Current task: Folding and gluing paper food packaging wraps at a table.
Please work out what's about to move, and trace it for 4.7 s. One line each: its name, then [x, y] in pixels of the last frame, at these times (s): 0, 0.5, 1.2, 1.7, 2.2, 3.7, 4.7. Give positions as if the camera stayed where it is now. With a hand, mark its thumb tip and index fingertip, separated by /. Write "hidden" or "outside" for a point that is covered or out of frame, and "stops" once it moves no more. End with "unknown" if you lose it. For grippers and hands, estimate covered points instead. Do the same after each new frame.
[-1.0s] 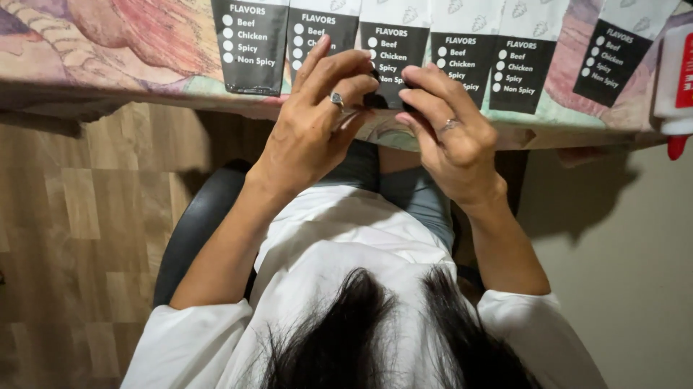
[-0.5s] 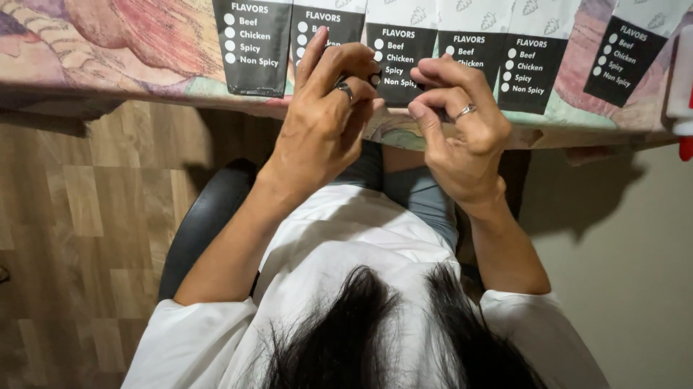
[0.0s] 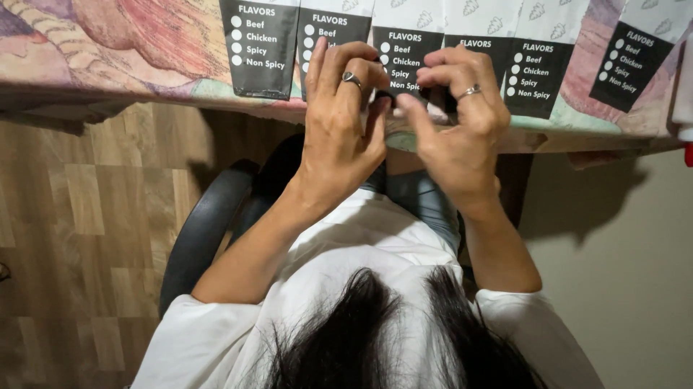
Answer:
black and white paper food wrap: [336, 28] [336, 28] [336, 28] [334, 43] [334, 44] [328, 27] [328, 27]
left hand: [377, 98]/[381, 87] [380, 87]/[375, 64] [343, 113]/[350, 97] [304, 98]/[301, 88] [307, 91]/[298, 95] [232, 106]/[225, 68] [227, 74]/[208, 81]
right hand: [404, 88]/[423, 82] [418, 95]/[423, 94] [431, 90]/[406, 82] [333, 107]/[335, 93] [339, 89]/[342, 96] [287, 99]/[286, 81] [268, 81]/[275, 94]

